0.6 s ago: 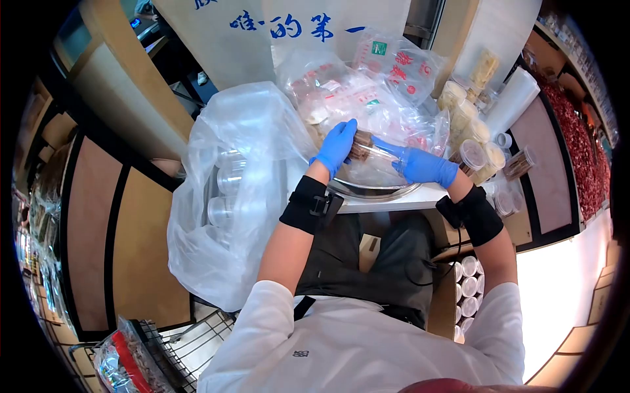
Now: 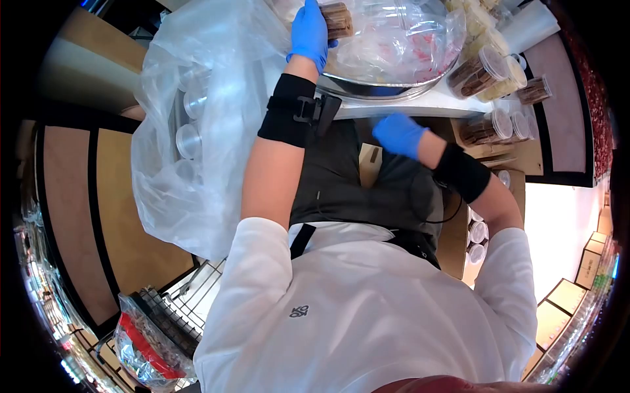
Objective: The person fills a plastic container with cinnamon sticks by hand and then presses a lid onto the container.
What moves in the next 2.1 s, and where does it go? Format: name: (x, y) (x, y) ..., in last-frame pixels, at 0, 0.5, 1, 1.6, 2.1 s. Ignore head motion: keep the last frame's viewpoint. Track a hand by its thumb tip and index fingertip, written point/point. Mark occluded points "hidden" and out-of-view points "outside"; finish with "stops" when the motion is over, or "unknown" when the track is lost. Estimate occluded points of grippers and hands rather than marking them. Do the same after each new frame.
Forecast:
clear plastic container with cinnamon sticks: (361, 19) (360, 17) (355, 7) (373, 28) (384, 40)
single cinnamon stick: hidden hidden (368, 150) (410, 21) (381, 26)
left hand: outside/(326, 5) outside/(334, 8) (313, 3)/(332, 8) (340, 0)/(355, 15) (349, 6)/(365, 23)
right hand: (381, 141)/(380, 137) (374, 149)/(371, 147) (376, 153)/(372, 142) (427, 20)/(420, 15) (434, 37)/(400, 21)

